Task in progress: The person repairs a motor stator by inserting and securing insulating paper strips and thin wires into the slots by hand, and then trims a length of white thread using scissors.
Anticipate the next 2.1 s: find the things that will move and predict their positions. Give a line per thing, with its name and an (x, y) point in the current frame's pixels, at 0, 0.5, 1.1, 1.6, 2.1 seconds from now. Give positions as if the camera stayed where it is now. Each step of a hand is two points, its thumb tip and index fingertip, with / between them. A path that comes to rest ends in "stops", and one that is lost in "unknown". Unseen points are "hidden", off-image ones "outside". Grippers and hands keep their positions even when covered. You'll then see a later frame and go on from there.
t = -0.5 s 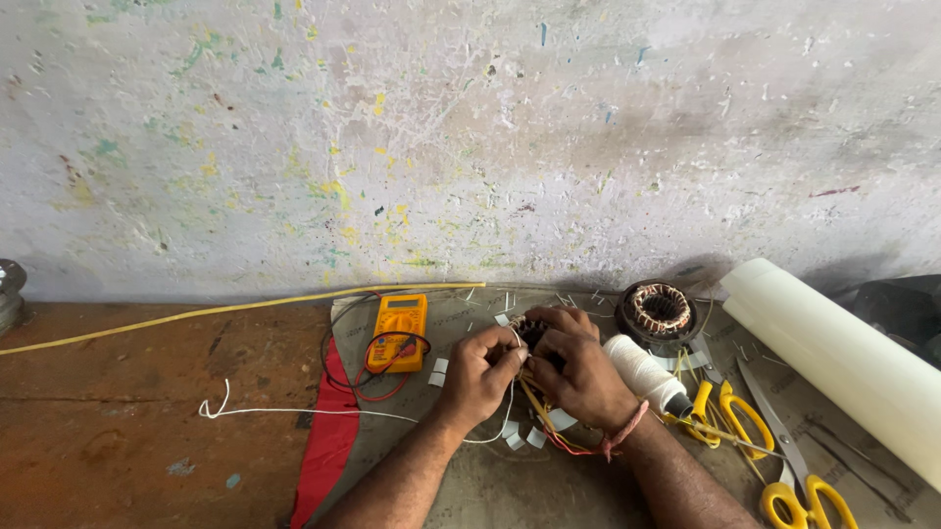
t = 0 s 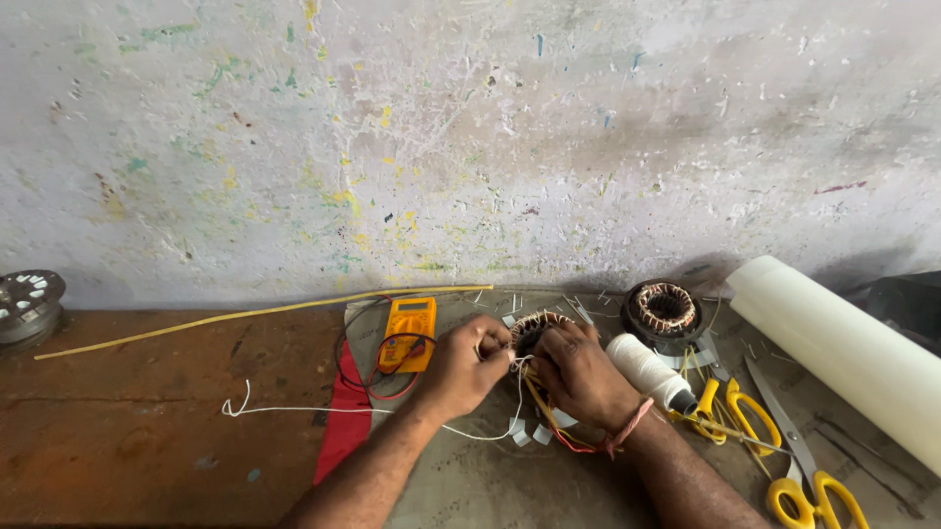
white thread: (448, 429) (413, 416) stops
left hand: (509, 352)/(507, 345) (524, 352)/(521, 362) (516, 347)/(512, 364) stops
right hand: (540, 363)/(543, 357) (542, 369)/(540, 362) (562, 357)/(548, 339) (543, 369)/(537, 361) (542, 357)/(549, 353)

